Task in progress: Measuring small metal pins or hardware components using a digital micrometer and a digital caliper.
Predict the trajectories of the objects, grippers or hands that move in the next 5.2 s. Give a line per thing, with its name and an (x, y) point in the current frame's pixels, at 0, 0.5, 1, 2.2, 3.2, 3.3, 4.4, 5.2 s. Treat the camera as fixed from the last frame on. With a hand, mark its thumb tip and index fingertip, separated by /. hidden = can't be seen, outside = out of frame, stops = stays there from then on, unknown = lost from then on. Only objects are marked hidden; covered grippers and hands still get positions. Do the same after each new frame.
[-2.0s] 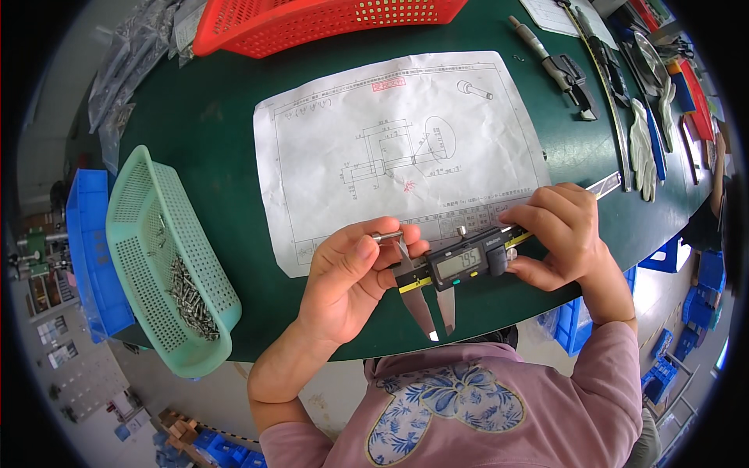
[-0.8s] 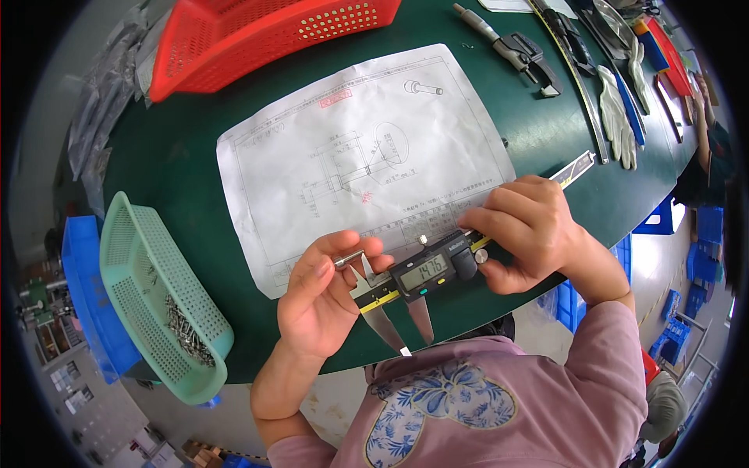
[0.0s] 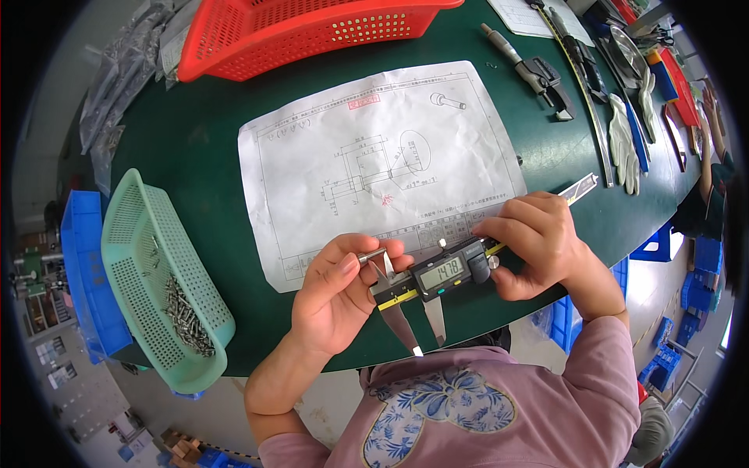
digital caliper: (453, 268) (448, 268) (446, 267) (481, 197) (468, 197) (466, 198) (447, 270) (443, 271)
small metal pin: (372, 254) (367, 252) (366, 251) (385, 262) (399, 277) (398, 276) (366, 252) (362, 252)
left hand: (345, 261)/(371, 242) (341, 261)/(364, 241) (340, 262)/(363, 242) (353, 262)/(385, 248) (372, 282)/(399, 263) (372, 281)/(400, 265) (337, 259)/(364, 239) (335, 260)/(363, 238)
right hand: (496, 264)/(491, 228) (495, 265)/(487, 227) (487, 270)/(485, 227) (496, 221)/(524, 185) (495, 218)/(533, 193) (495, 220)/(534, 194) (485, 268)/(517, 231) (490, 267)/(511, 232)

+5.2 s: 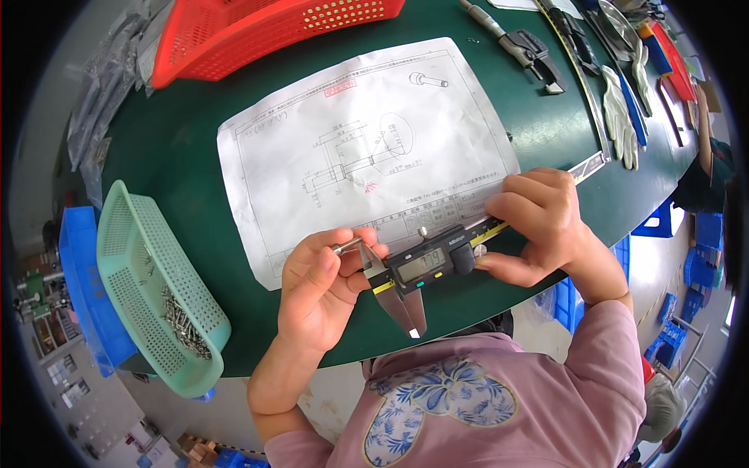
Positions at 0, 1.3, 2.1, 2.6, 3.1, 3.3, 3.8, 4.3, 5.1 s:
digital caliper: (434, 259) (441, 256) (523, 123) (497, 167) (529, 118) (534, 110) (535, 103) (469, 188) (452, 188)
small metal pin: (346, 245) (351, 246) (401, 266) (385, 256) (386, 259) (385, 260) (382, 259) (386, 258) (377, 264)
left hand: (320, 255)/(346, 230) (323, 255)/(349, 233) (394, 283)/(392, 264) (377, 270)/(369, 254) (377, 272)/(372, 257) (377, 271)/(371, 256) (377, 270)/(370, 255) (377, 270)/(367, 253) (371, 279)/(355, 251)
right hand: (485, 252)/(505, 214) (482, 251)/(503, 212) (530, 164)/(542, 123) (511, 187)/(527, 138) (525, 157)/(551, 118) (528, 154)/(555, 114) (531, 149)/(558, 109) (498, 207)/(490, 149) (484, 210)/(497, 174)

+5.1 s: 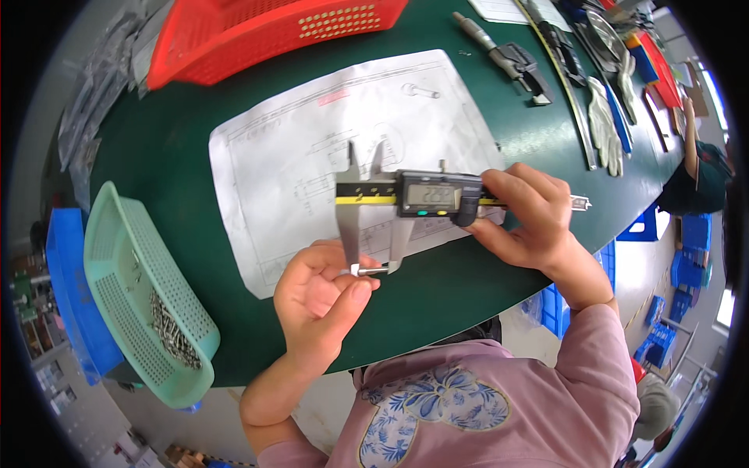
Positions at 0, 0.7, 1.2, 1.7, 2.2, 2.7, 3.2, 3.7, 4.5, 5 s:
digital caliper: (444, 197) (485, 162) (465, 193) (463, 196) (448, 197) (461, 201) (447, 201) stops
small metal pin: (371, 271) (402, 229) (391, 263) (384, 263) (376, 265) (388, 270) (378, 268) stops
left hand: (365, 286)/(349, 258) (375, 279)/(360, 248) (384, 277)/(376, 265) (379, 276)/(371, 260) (376, 284)/(360, 254) (384, 284)/(367, 257) (377, 279)/(362, 255) (371, 270)/(361, 252) (372, 274)/(359, 253) (373, 279)/(359, 256)
right hand: (474, 218)/(487, 183) (495, 195)/(514, 158) (485, 214)/(486, 167) (484, 215)/(483, 167) (476, 218)/(490, 183) (481, 221)/(495, 185) (473, 220)/(482, 180) (474, 218)/(477, 171) (479, 219)/(478, 170) (479, 218)/(493, 182)

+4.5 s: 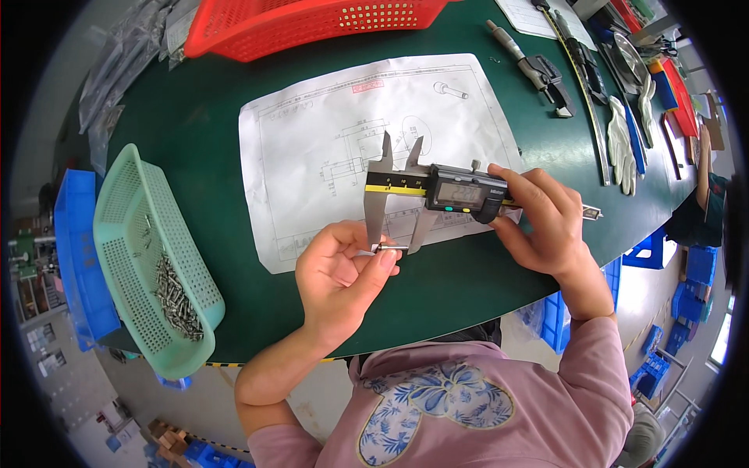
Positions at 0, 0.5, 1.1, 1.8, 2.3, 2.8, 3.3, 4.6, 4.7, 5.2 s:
digital caliper: (470, 194) (469, 192) (456, 190) (475, 184) (472, 229) (468, 232) (463, 237) (452, 250) stops
small metal pin: (393, 247) (391, 249) (389, 244) (399, 239) (343, 221) (356, 233) (359, 237) (372, 249) stops
left hand: (387, 257)/(376, 235) (388, 262)/(376, 238) (384, 260)/(369, 230) (389, 249)/(383, 229) (345, 230)/(344, 211) (353, 243)/(349, 228) (355, 246)/(351, 236) (363, 256)/(364, 246) stops
right hand: (494, 217)/(498, 167) (494, 215)/(511, 181) (488, 215)/(499, 172) (497, 209)/(500, 164) (502, 231)/(506, 192) (500, 235)/(502, 195) (498, 239)/(503, 199) (492, 245)/(523, 212) stops

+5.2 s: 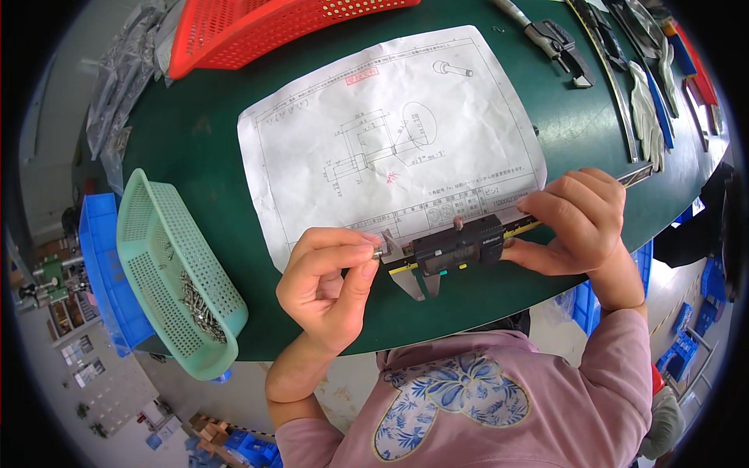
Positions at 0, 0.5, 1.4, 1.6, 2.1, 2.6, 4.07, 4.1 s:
right hand: (509, 240)/(540, 202) (508, 241)/(540, 204) (510, 237)/(541, 207) (506, 242)/(536, 204) (508, 237)/(537, 204) (507, 237)/(524, 198) stops

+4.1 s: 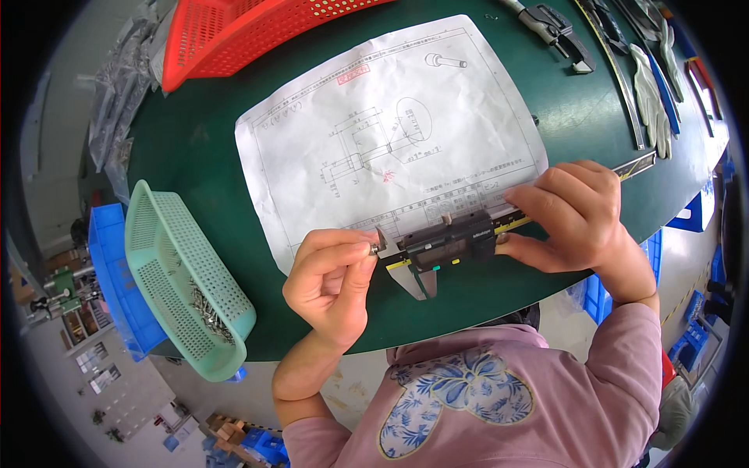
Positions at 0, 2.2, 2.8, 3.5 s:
right hand: (509, 238)/(525, 190) (510, 236)/(534, 199) (507, 235)/(537, 199) (508, 235)/(547, 207)

